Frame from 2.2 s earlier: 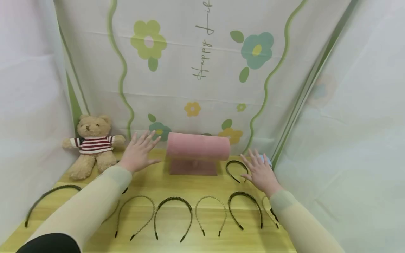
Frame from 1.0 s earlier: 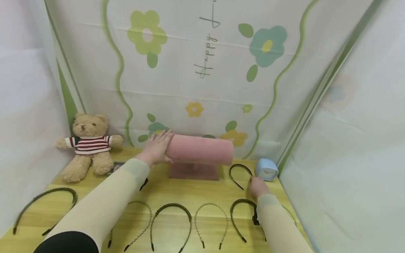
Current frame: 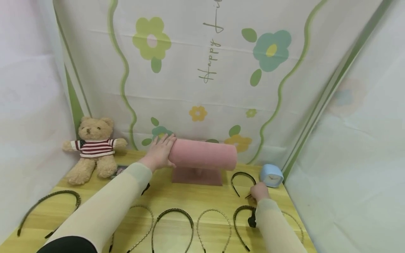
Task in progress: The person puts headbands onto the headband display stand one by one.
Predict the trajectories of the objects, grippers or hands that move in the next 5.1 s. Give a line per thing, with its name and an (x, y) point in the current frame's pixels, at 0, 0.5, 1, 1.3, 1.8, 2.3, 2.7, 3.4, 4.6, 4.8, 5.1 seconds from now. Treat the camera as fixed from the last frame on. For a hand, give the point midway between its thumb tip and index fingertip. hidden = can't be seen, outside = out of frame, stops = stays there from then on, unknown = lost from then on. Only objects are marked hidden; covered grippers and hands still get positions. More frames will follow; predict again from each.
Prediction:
black rhinestone headband: (243, 183) (245, 178) (243, 169) (247, 171) (243, 169) (243, 166) (243, 163) (240, 156) (231, 154) stops
right hand: (256, 192) (256, 176) (251, 160) (248, 159) (248, 156) (246, 154) (246, 154) (244, 145) (235, 142) (233, 142) (229, 143)

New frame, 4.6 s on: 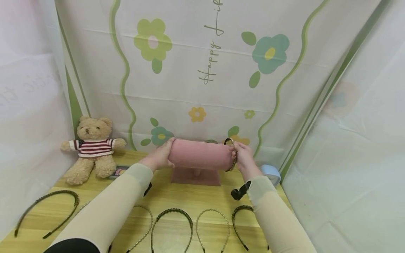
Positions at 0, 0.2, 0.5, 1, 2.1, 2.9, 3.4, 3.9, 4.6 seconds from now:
black rhinestone headband: (230, 155) (229, 154) (229, 155) (228, 156) (225, 157) (216, 157) (204, 156) (193, 155) (192, 155)
right hand: (234, 143) (232, 143) (228, 143) (227, 146) (223, 154) (213, 153) (200, 152) (190, 152) (189, 151)

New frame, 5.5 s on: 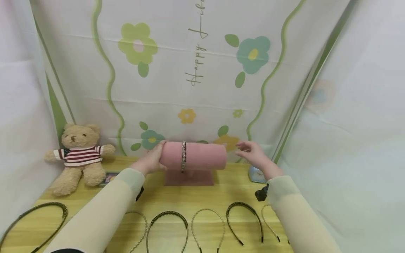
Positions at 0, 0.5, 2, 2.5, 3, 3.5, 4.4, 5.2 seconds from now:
thin gold headband: (274, 220) (274, 220) (275, 220) (277, 222) (278, 213) (278, 196) (256, 174) (237, 164)
right hand: (236, 150) (265, 179) (275, 208) (280, 210) (286, 201) (280, 184) (260, 162) (241, 149)

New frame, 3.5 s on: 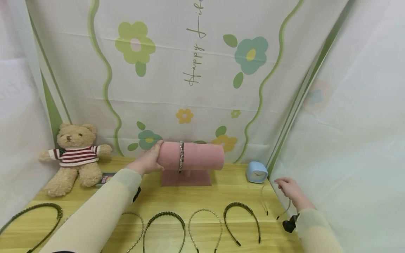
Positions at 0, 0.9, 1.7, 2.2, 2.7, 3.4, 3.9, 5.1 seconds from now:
thin gold headband: (275, 197) (254, 175) (235, 165) (231, 159) (226, 157) (222, 156) (222, 156) (215, 157)
right hand: (277, 184) (258, 163) (239, 150) (233, 148) (226, 145) (222, 142) (221, 142) (216, 144)

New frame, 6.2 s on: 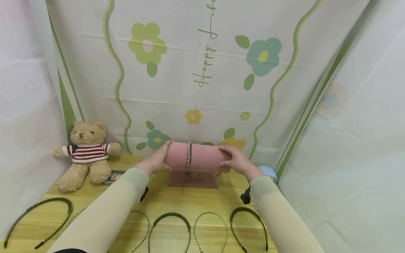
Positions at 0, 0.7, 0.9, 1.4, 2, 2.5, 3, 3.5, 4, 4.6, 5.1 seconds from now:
thin gold headband: (223, 160) (222, 160) (220, 160) (209, 159) (199, 159) (194, 158) stops
right hand: (220, 156) (219, 157) (217, 156) (206, 156) (196, 154) (191, 154) (190, 153) (224, 149) (244, 188) (242, 210) (243, 210)

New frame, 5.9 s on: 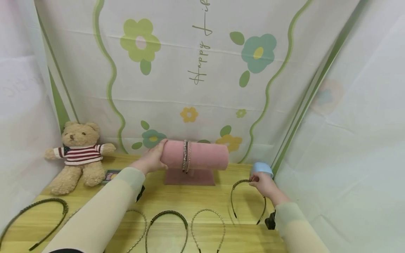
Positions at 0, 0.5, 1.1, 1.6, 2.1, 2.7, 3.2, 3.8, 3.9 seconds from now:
dark brown braided headband: (249, 199) (244, 179) (240, 168) (232, 161) (225, 157) (224, 157) (222, 156) stops
right hand: (251, 185) (250, 166) (244, 159) (235, 149) (227, 146) (223, 146) (220, 147) (220, 146) (220, 150)

